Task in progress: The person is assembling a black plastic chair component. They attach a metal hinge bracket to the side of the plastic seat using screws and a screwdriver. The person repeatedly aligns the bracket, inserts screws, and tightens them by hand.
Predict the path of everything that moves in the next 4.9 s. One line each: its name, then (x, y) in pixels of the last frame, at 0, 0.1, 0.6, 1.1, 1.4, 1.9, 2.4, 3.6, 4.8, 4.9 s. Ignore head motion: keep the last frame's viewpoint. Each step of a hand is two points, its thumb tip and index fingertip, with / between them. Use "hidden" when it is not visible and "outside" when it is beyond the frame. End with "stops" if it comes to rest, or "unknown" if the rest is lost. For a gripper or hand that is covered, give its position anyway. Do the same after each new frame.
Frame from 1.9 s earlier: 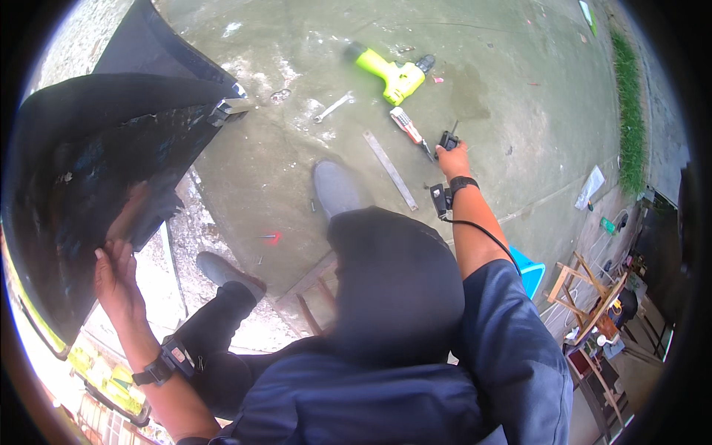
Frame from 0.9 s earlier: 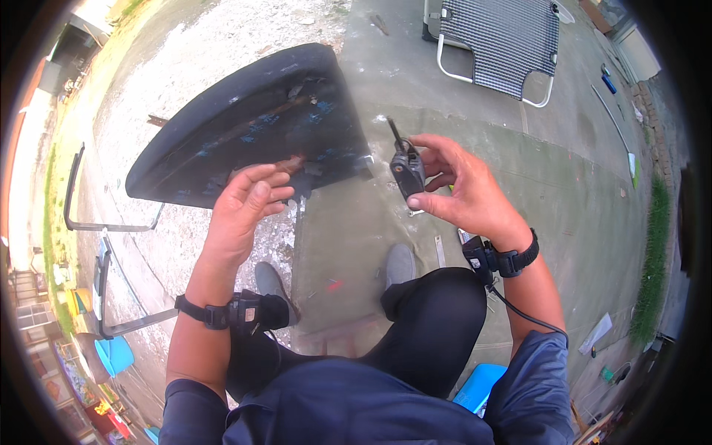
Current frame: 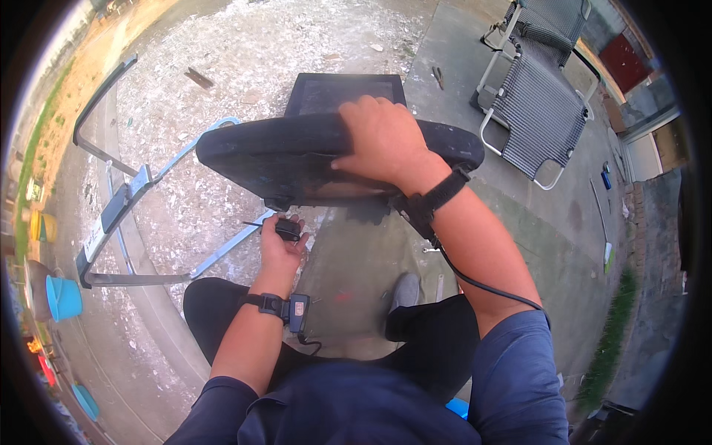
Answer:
black folding hex key set: (287, 229) (267, 231) (268, 227) (284, 208) (298, 184) (322, 145) (263, 26) (453, 90) (337, 203) (338, 209)
black chair seat with mesh backrest: (334, 161) (338, 187) (366, 205) (412, 176) (436, 195) (452, 147) (447, 119) (422, 180) stops
left hand: (274, 215)/(283, 216) (253, 220)/(263, 219) (253, 207)/(260, 202) (275, 195)/(280, 194) (288, 177)/(302, 166) (307, 128)/(319, 121) outside (469, 109)/(459, 104) (359, 177)/(348, 183) (353, 177)/(348, 185)
right hand: (346, 161)/(352, 120) (360, 204)/(361, 163) (423, 228)/(432, 195) (497, 226)/(517, 194) (533, 243)/(551, 215) (546, 195)/(566, 178) (596, 176)/(585, 162) (437, 248)/(416, 254) (558, 262)/(549, 254) (577, 253)/(567, 241)

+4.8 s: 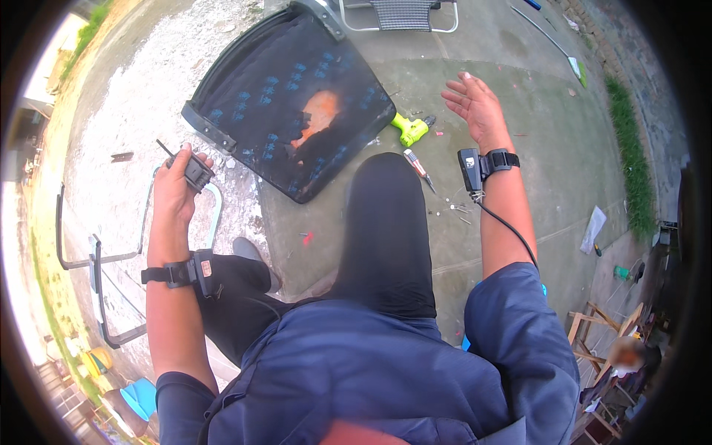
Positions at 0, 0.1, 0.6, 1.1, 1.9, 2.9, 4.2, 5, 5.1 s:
black folding hex key set: (195, 171) (195, 175) (223, 164) (231, 152) (234, 149) (221, 145) (218, 142) (206, 144) (207, 145)
left hand: (189, 145)/(195, 153) (180, 149)/(191, 155) (205, 144)/(216, 146) (218, 136)/(233, 138) (216, 132)/(230, 138) (211, 138)/(228, 137) (204, 125)/(222, 132) (193, 129)/(212, 127) (195, 131)/(211, 128)
right hand: (467, 75)/(459, 77) (462, 47)/(451, 47) (226, 146)/(240, 140) (226, 143)/(231, 154) (232, 137)/(230, 151) (215, 148)/(220, 156) (221, 153)/(226, 141) (216, 140)/(199, 136) (221, 139)/(197, 137)

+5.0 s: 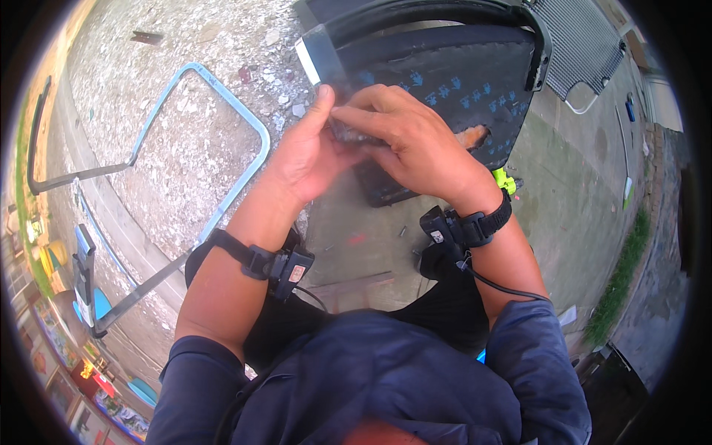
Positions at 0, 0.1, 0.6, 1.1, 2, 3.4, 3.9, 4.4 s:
black folding hex key set: (346, 129) (346, 131) (342, 134) (343, 142) (354, 147) (367, 145) (373, 128) (369, 128)
left hand: (331, 88)/(357, 98) (331, 91)/(354, 97) (323, 116)/(350, 110) (326, 112)/(356, 112) (339, 118)/(362, 115) (363, 107)/(372, 124) (342, 104)/(368, 101) (342, 102)/(378, 111)
right hand: (372, 138)/(345, 114) (378, 140)/(340, 113) (344, 173)/(359, 108) (339, 158)/(347, 106) (360, 160)/(345, 115) (362, 155)/(361, 100) (370, 146)/(360, 97) (368, 144)/(354, 102)

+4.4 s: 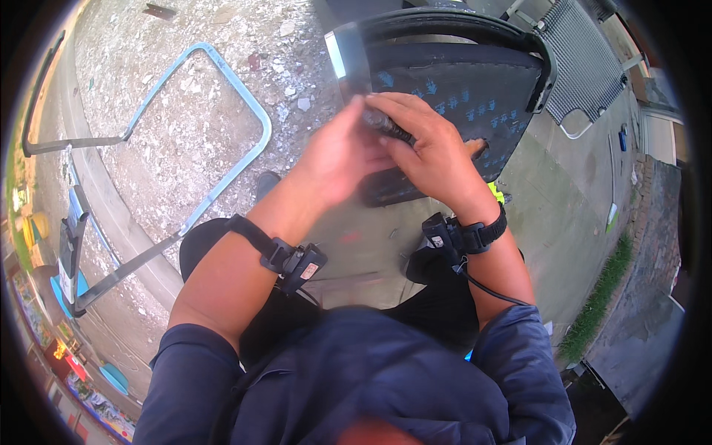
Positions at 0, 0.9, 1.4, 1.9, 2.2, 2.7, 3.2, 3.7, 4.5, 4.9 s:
black folding hex key set: (388, 126) (400, 123) (379, 128) (401, 126) (383, 136) (383, 133) (392, 134) (395, 135) (384, 146) (395, 132)
black chair seat with mesh backrest: (451, 111) (428, 100) (426, 104) (435, 112) stops
left hand: (364, 98)/(395, 111) (384, 102)/(411, 126) (367, 97)/(390, 114) (380, 103)/(402, 118) (371, 89)/(389, 96) (373, 96)/(386, 107) (373, 91)/(387, 98) (377, 96)/(388, 102) stops
right hand: (386, 140)/(378, 99) (406, 108)/(390, 118) (397, 157)/(377, 118) (400, 151)/(415, 127) (398, 151)/(375, 121) (399, 139)/(377, 148) (380, 152)/(416, 120) (415, 133)/(394, 147) (386, 161)/(382, 124) (390, 148)/(389, 146)

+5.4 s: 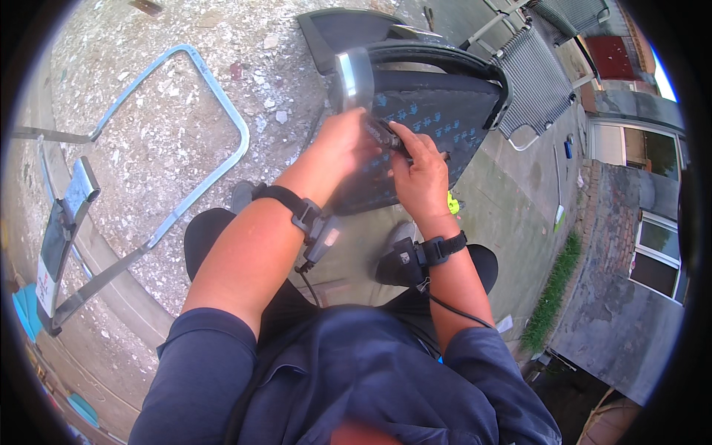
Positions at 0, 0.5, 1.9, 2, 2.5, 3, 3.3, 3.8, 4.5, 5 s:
black folding hex key set: (386, 136) (377, 143) (385, 138) (380, 133) (378, 154) (382, 148) (385, 136) (385, 142) (384, 140) (379, 151)
right hand: (400, 154)/(395, 125) (400, 146)/(377, 148) (404, 136)/(387, 142) (398, 135)/(392, 138) (371, 168)/(381, 131) (386, 156)/(389, 148) (395, 157)/(394, 131) (398, 154)/(401, 135) (386, 155)/(396, 130) (387, 157)/(385, 151)

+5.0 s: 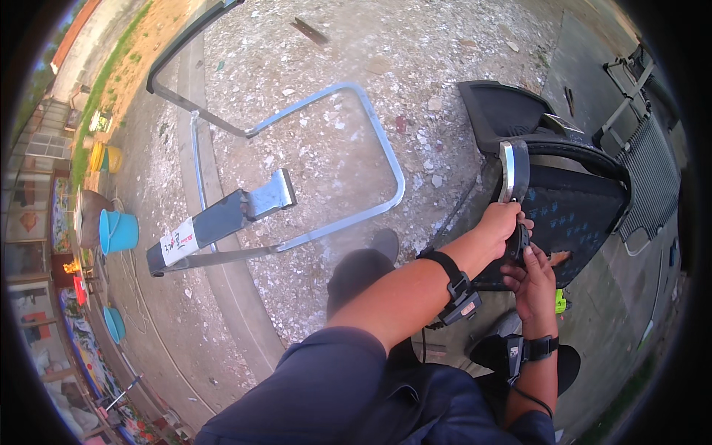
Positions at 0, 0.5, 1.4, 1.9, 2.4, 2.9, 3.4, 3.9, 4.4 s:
black folding hex key set: (520, 241) (530, 234) (522, 235) (514, 242) (527, 237) (522, 234) (526, 232) (508, 241) (494, 241)
left hand: (519, 205)/(522, 213) (521, 204)/(524, 212) (517, 200)/(521, 210) (515, 203)/(518, 213) (517, 205)/(520, 215) (515, 203)/(522, 215) (513, 197)/(520, 209) (516, 210)/(520, 220) (496, 205)/(502, 210)
right hand: (526, 249)/(524, 242) (531, 252)/(542, 229) (521, 252)/(533, 222) (524, 249)/(519, 244) (531, 249)/(541, 237) (541, 239)/(523, 242) (524, 238)/(535, 233) (502, 261)/(522, 241) (512, 210)/(515, 208)

